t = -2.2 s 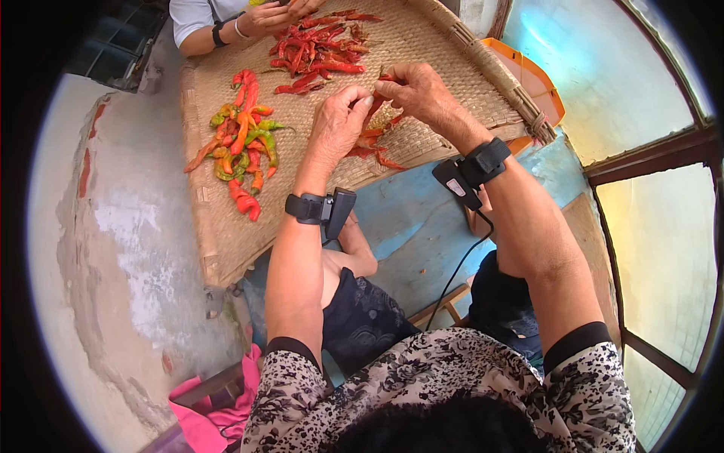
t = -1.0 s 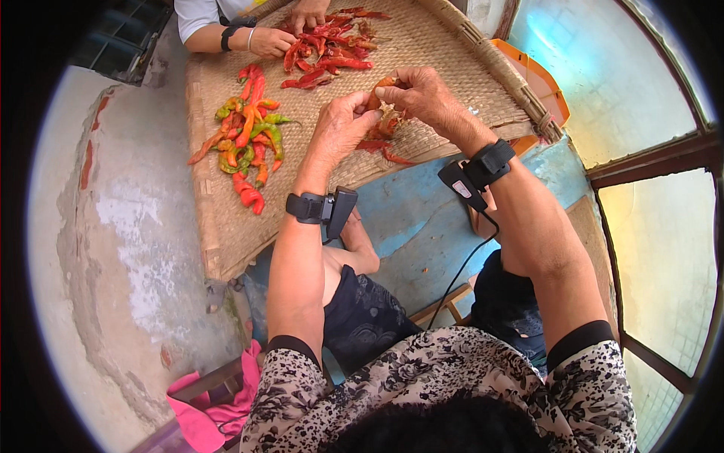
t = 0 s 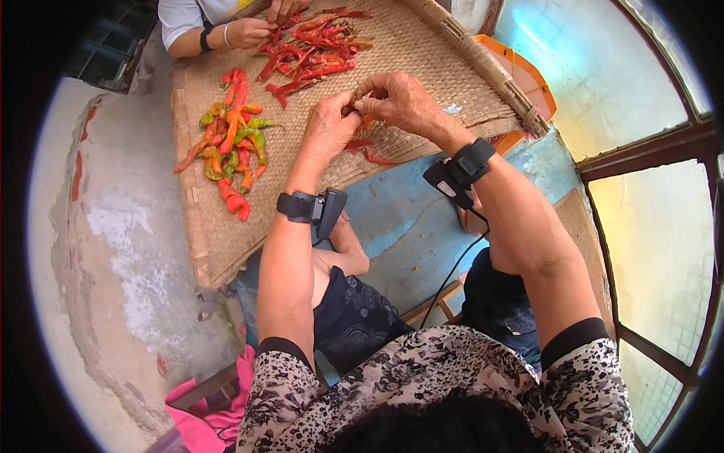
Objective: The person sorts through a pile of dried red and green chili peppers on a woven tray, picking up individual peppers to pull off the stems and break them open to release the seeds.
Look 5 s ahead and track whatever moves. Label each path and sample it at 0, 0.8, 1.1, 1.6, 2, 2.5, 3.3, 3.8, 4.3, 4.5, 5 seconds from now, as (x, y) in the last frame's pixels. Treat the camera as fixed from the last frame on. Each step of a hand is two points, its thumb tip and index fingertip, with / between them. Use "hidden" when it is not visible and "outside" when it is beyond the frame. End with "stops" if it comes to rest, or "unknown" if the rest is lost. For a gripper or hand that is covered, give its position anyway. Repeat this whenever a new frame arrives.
red dried chili pepper: hidden hidden (336, 109) (349, 107) (383, 88) (444, 17) hidden hidden hidden hidden hidden
long red dried chili pepper: (358, 144) (358, 144) (358, 144) (358, 144) (358, 144) (358, 144) (347, 146) (339, 108) (369, 113) (373, 105) (502, 21)
thin curved red chili pepper: (378, 159) (378, 159) (378, 159) (378, 159) (378, 159) (378, 159) (397, 74) (407, 53) (386, 74) (387, 71) (494, 11)
orange-red dried chili pepper: (364, 124) (364, 124) (364, 124) (364, 124) (364, 124) (364, 124) (354, 132) (344, 98) (370, 82) (375, 81) (484, 9)
left hand: (359, 109)/(358, 104) (328, 120)/(326, 107) (325, 110)/(323, 95) (343, 110)/(337, 104) (368, 100)/(363, 93) (354, 119)/(349, 114) (356, 139)/(349, 134) (352, 112)/(346, 107) (372, 95)/(368, 97) (373, 103)/(379, 84) (366, 98)/(359, 71)
right hand: (360, 103)/(362, 96) (514, 42)/(528, 33) (463, 48)/(464, 31) (391, 94)/(394, 79) (382, 74)/(386, 80) (470, 28)/(455, 37) (411, 78)/(415, 75) (428, 65)/(427, 57) (371, 99)/(373, 102) (374, 95)/(375, 101) (474, 22)/(486, 24)

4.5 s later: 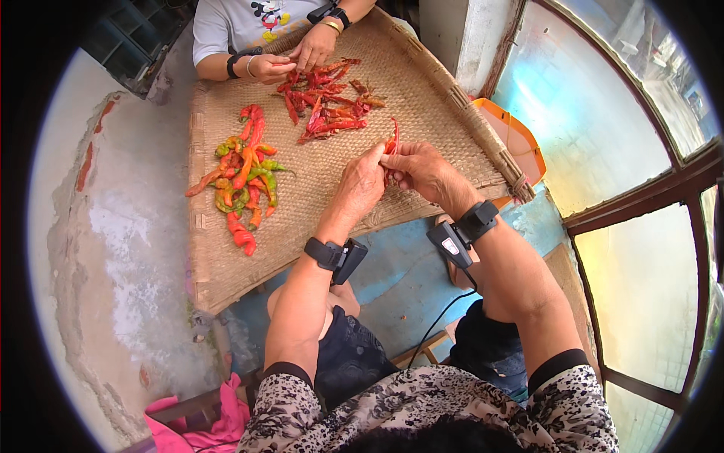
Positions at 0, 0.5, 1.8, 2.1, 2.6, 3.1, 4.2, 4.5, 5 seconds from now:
long red dried chili pepper: (389, 172) (501, 101) hidden hidden hidden hidden hidden hidden hidden
thin curved red chili pepper: (396, 133) (496, 83) hidden hidden hidden hidden hidden hidden hidden
orange-red dried chili pepper: (389, 146) (486, 86) hidden hidden hidden hidden hidden hidden hidden
red dried chili pepper: hidden hidden (378, 174) (369, 162) (356, 149) (517, 113) hidden hidden hidden
red dried chili pepper: hidden hidden hidden hidden hidden (346, 149) (369, 131) (469, 92) hidden
handful of red dried chilies: hidden hidden hidden hidden hidden hidden (358, 113) (358, 113) (378, 129)
left hand: (381, 161)/(387, 143) (375, 156)/(371, 129) (350, 166)/(362, 149) (346, 158)/(350, 125) (354, 152)/(353, 139) (350, 151)/(350, 135) (370, 130)/(384, 128) (361, 124)/(357, 112) (361, 127)/(366, 113)
right hand: (382, 153)/(383, 159) (478, 93)/(488, 94) (436, 148)/(443, 143) (404, 164)/(398, 146) (369, 164)/(374, 152) (522, 104)/(506, 101) (378, 145)/(384, 146) (445, 89)/(438, 98) (485, 76)/(465, 81)

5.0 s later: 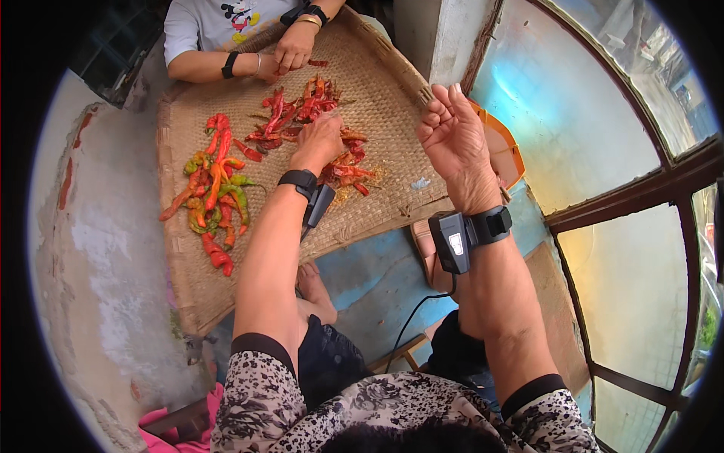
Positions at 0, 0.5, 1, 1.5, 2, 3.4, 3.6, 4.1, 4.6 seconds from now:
handful of red dried chilies: (348, 137) (341, 158) (352, 190) stops
orange-red dried chili pepper: hidden hidden (332, 133) (491, 108) hidden hidden hidden hidden hidden
red dried chili pepper: hidden hidden hidden hidden hidden (336, 146) (331, 145) (409, 98) hidden
left hand: (331, 135)/(336, 120) (321, 165)/(321, 156) (305, 153)/(308, 143) (349, 161)/(353, 150) (360, 151)/(356, 145) (328, 150)/(325, 144) (329, 150)/(324, 145) (295, 160)/(297, 149) (309, 167)/(308, 160)
right hand: (461, 82)/(439, 88) (367, 136)/(364, 133) (337, 158)/(343, 153) (497, 96)/(486, 101) (363, 147)/(374, 137) (429, 106)/(425, 110) (359, 142)/(363, 137) (433, 96)/(424, 101) (477, 98)/(466, 101)

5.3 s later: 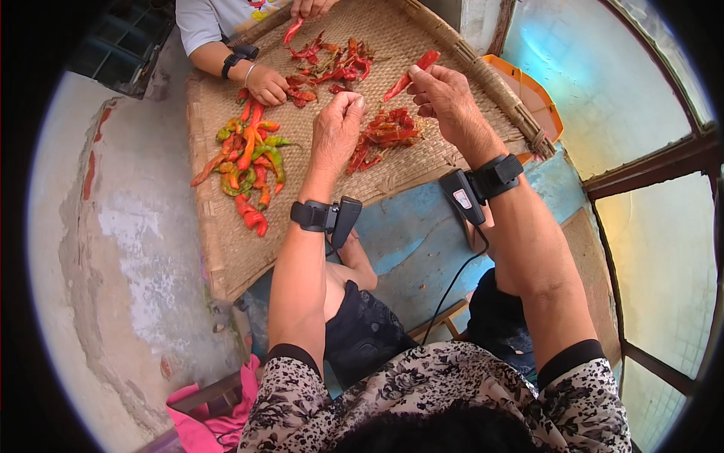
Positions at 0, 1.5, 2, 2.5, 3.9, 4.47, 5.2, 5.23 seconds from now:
orange-red dried chili pepper: hidden (369, 125) (370, 93) (402, 86) hidden hidden hidden hidden
red dried chili pepper: hidden hidden hidden hidden (383, 99) (525, 66) hidden hidden
orange-red dried chili pieces: hidden hidden hidden hidden (363, 151) (380, 133) (351, 146) (350, 148)
left hand: (368, 98)/(366, 101) (359, 123)/(359, 113) (367, 101)/(364, 96) (408, 92)/(408, 90) (374, 113)/(375, 108) (374, 134)/(374, 121) (341, 145)/(344, 129) (341, 148)/(345, 132)
right hand: (414, 66)/(411, 79) (478, 47)/(473, 51) (411, 86)/(412, 90) (407, 103)/(412, 112) (379, 98)/(386, 108) (535, 64)/(524, 63) (403, 112)/(411, 106) (403, 111)/(412, 105)

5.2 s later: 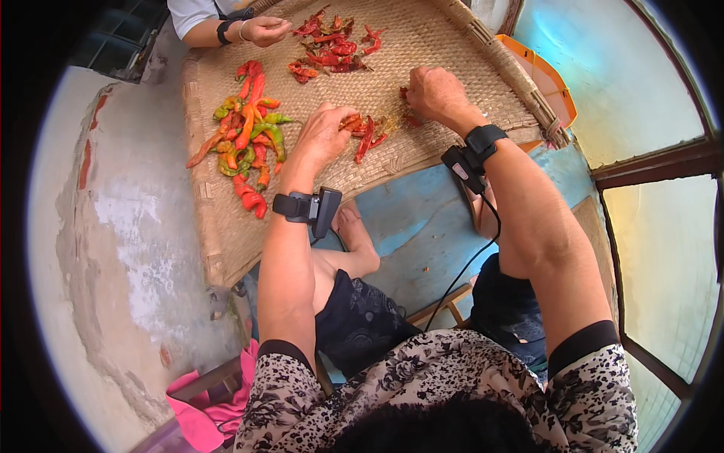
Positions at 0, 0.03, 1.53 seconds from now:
dark red dried chili pieces: (407, 104) (406, 105) (382, 126)
orange-red dried chili pieces: (353, 123) (352, 126) (362, 137)
left hand: (343, 122)/(346, 106) (343, 126)/(347, 109) (357, 142)/(351, 131)
right hand: (408, 90)/(417, 83) (409, 88)/(418, 82) (391, 121)/(388, 113)

